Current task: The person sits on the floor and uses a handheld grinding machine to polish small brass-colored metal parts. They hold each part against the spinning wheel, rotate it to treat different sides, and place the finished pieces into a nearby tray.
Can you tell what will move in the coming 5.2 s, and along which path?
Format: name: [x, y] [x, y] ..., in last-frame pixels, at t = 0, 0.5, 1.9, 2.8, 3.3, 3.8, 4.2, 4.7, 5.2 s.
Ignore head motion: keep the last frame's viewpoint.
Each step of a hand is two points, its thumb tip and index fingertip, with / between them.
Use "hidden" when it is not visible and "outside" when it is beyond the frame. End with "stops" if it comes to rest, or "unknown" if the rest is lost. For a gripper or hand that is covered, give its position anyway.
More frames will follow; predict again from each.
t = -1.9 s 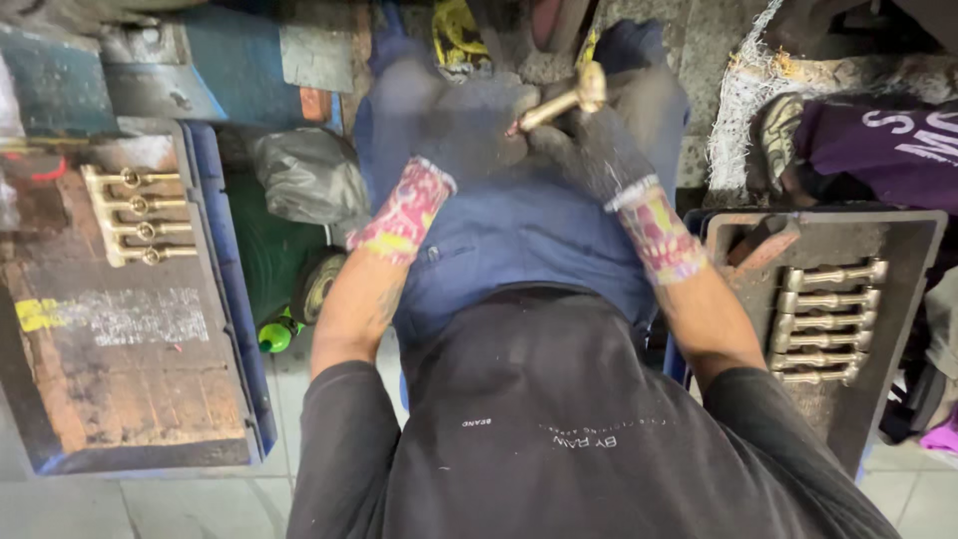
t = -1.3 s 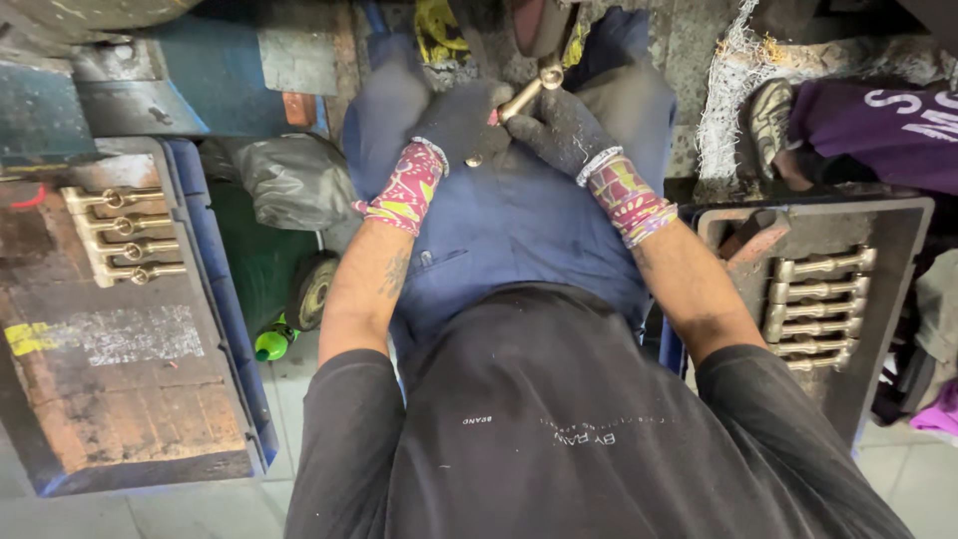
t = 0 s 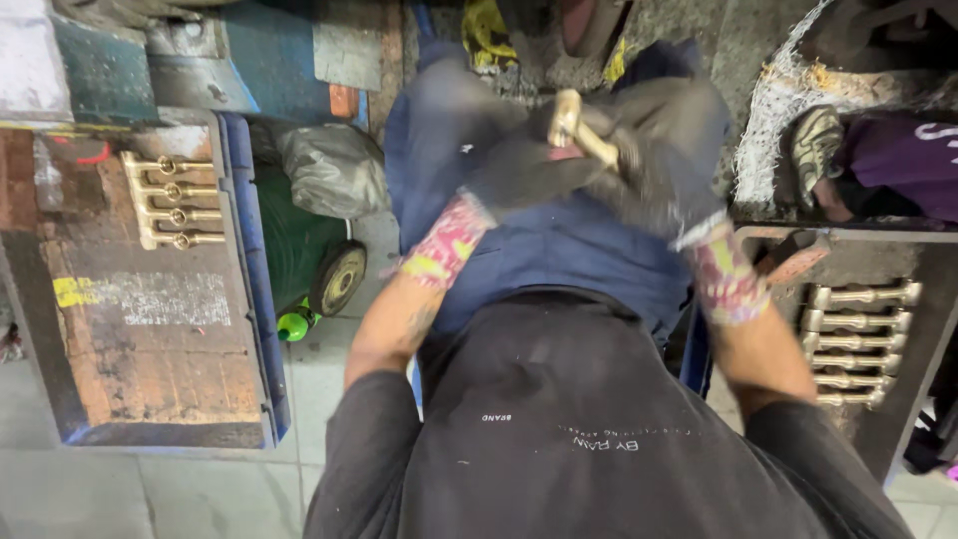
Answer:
brass rod fitting with socket ends: [588, 139] [575, 79] [562, 79] [571, 84] [560, 71] [647, 221] [632, 213] [561, 115] [554, 120]
small pink rag: [563, 151] [553, 123] [545, 124] [552, 132] [541, 119] [545, 108] [548, 100] stops
left hand: [565, 112]/[581, 94] [580, 83]/[581, 87] [574, 94]/[557, 120] [582, 96]/[573, 117] [568, 77]/[557, 104] [627, 222]/[642, 174] [614, 225]/[618, 176] [576, 110]/[560, 94] [567, 112]/[550, 98]
right hand: [585, 176]/[593, 128] [577, 105]/[598, 97] [557, 108]/[578, 98] [560, 114]/[582, 97] [554, 102]/[565, 98] [624, 241]/[652, 168] [612, 207]/[616, 169] [546, 127]/[536, 120] [543, 132]/[535, 122]

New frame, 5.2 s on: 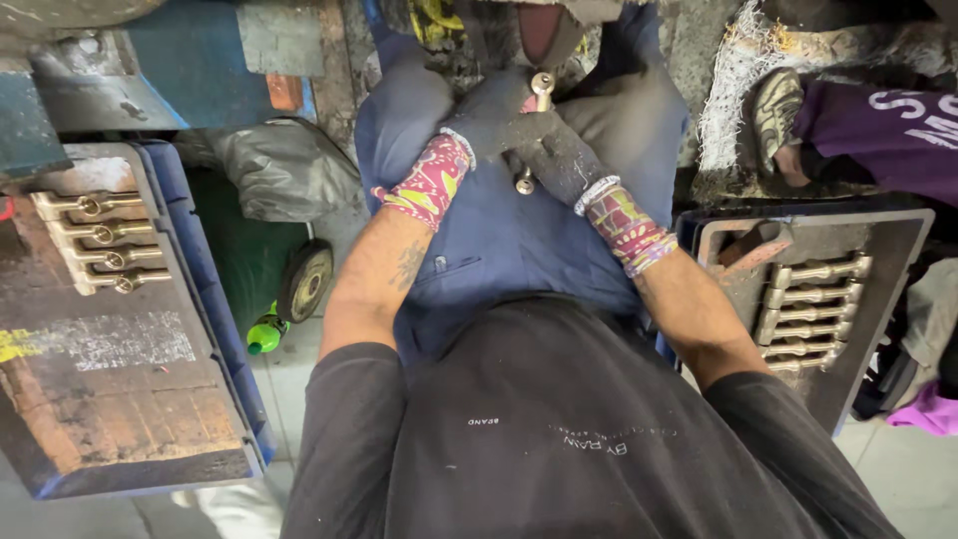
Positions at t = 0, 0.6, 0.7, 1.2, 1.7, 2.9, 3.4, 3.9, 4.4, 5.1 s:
brass rod fitting with socket ends: [534, 132] [598, 216] [587, 217] [525, 129] [530, 102] [537, 98] [520, 99] [575, 185] [618, 257] [538, 119]
small pink rag: [530, 105] [543, 209] [546, 237] [516, 154] [497, 100] [497, 96] [484, 96] hidden hidden [512, 105]
left hand: [548, 125]/[528, 108] [588, 232]/[594, 173] [580, 254]/[580, 188] [524, 115]/[512, 119] [532, 96]/[510, 97] [527, 92]/[513, 85] [512, 94]/[501, 97] [571, 231]/[549, 183] [605, 315]/[592, 271] [538, 103]/[527, 115]
right hand: [524, 145]/[515, 134] [596, 197]/[605, 160] [594, 219]/[606, 180] [515, 137]/[511, 127] [515, 123]/[528, 115] [517, 120]/[529, 119] [500, 123]/[502, 121] [565, 192]/[565, 173] [604, 231]/[610, 213] [524, 130]/[539, 123]

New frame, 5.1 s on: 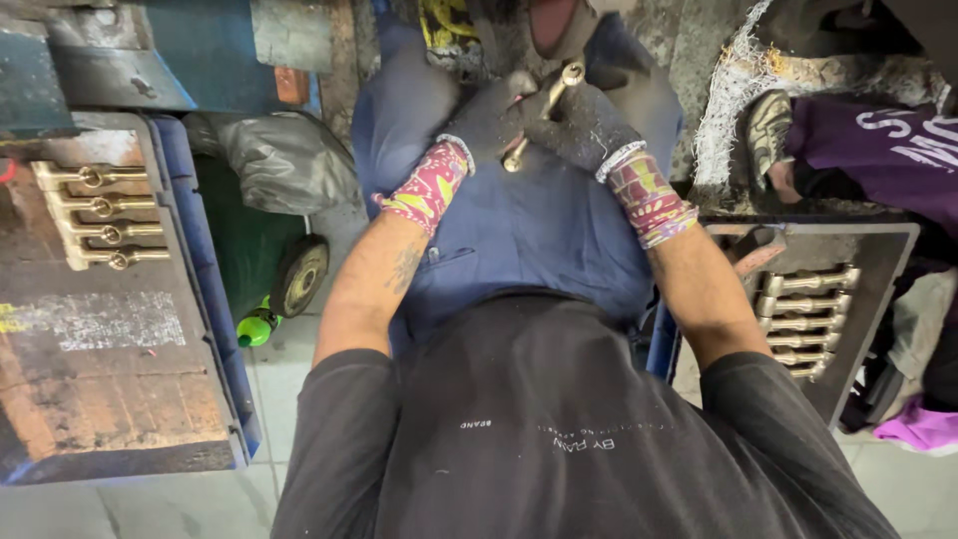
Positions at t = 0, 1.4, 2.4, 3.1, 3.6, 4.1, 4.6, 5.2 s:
brass rod fitting with socket ends: [543, 117] [615, 241] [542, 127] [524, 145] [519, 227] [516, 201] [512, 140] [517, 98]
small pink rag: [518, 102] [557, 224] [518, 112] [498, 108] [498, 294] [494, 198] [499, 157] [505, 120]
reddish-brown polishing compound bar: [756, 252] [756, 252] [756, 252] [756, 252] [756, 252] [756, 252] [756, 252] [797, 250]
left hand: [544, 102]/[532, 113] [597, 243]/[597, 196] [554, 92]/[555, 82] [536, 125]/[518, 84] [506, 246]/[526, 245] [523, 219]/[514, 213] [508, 170]/[497, 146] [524, 140]/[501, 119]
right hand: [529, 127]/[544, 121] [625, 244]/[610, 214] [522, 152]/[511, 105] [509, 162]/[512, 126] [502, 238]/[523, 205] [468, 224]/[489, 183] [588, 192]/[624, 147] [779, 259]/[811, 246]

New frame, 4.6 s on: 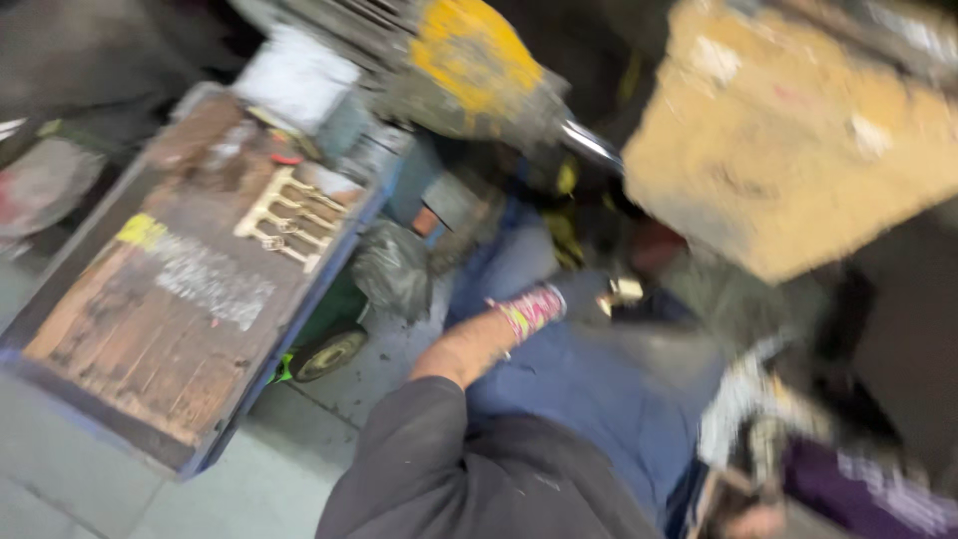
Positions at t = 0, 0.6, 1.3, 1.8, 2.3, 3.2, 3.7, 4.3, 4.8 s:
brass rod fitting with socket ends: [618, 295] [642, 268] [644, 283] [650, 283] [654, 281] [657, 272] [730, 322] [724, 324] [673, 279]
small pink rag: [629, 291] [627, 276] hidden hidden [639, 289] [640, 277] [720, 331] [674, 297] [639, 307]
reddish-brown polishing compound bar: [753, 521] [783, 497] [637, 302] [649, 304] [776, 349] [814, 508] [790, 492] stops
left hand: [606, 313]/[603, 294] [636, 296]/[623, 275] [640, 304]/[633, 290] [653, 310]/[641, 293] [642, 303]/[627, 288] [666, 297]/[664, 273] [751, 359]/[742, 324] [693, 309]/[697, 293] [669, 290]/[660, 294]
right hand: [703, 332]/[734, 318] [807, 485]/[834, 488] [680, 281]/[673, 278] [688, 283]/[687, 272] [790, 327]/[825, 327] [779, 495]/[858, 523] [710, 374]/[745, 344] [702, 345]/[737, 319] [682, 293]/[691, 282]

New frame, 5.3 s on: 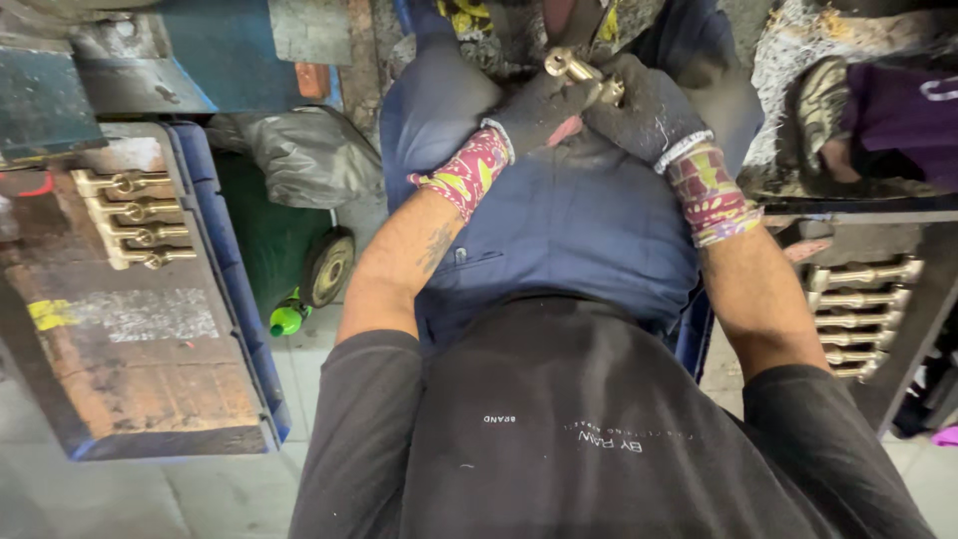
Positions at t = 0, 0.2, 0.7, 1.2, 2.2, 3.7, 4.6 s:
brass rod fitting with socket ends: [585, 75] [605, 81] [576, 83] [564, 72] [567, 70] [591, 71] [646, 197]
left hand: [591, 92]/[588, 104] [613, 101]/[594, 119] [586, 101]/[583, 108] [573, 88]/[563, 110] [576, 86]/[575, 90] [597, 78]/[600, 95] [614, 209]/[611, 183]
right hand: [590, 105]/[605, 72] [614, 102]/[625, 80] [579, 115]/[593, 80] [574, 97]/[587, 73] [574, 100]/[584, 70] [600, 109]/[619, 64] [628, 206]/[655, 131]

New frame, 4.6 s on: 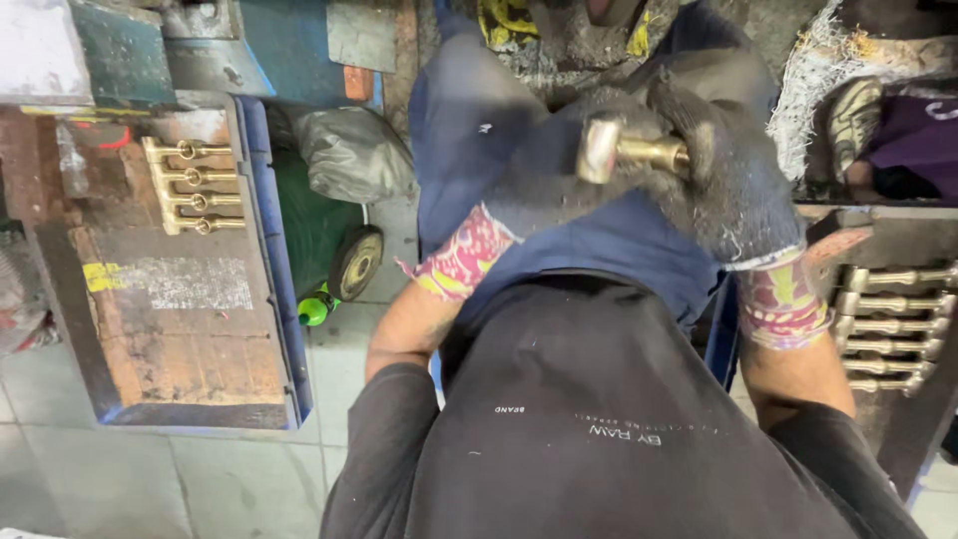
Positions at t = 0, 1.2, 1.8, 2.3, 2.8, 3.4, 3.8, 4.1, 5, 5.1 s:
brass rod fitting with socket ends: [656, 151] [587, 99] [581, 81] [655, 167] [614, 103] [559, 72] [569, 68] [555, 71] stops
left hand: [625, 163]/[623, 141] [602, 90]/[586, 85] [592, 73]/[575, 84] [647, 197]/[682, 145] [592, 148]/[591, 93] [542, 105]/[541, 80] [548, 99]/[553, 71] [539, 99]/[544, 70] [544, 107]/[553, 67] [539, 107]/[544, 74]
right hand: [638, 161]/[665, 85] [568, 107]/[578, 79] [564, 97]/[573, 77] [653, 176]/[682, 118] [590, 132]/[639, 65] [546, 91]/[552, 85] [555, 81]/[569, 59] [543, 88]/[548, 81] stops

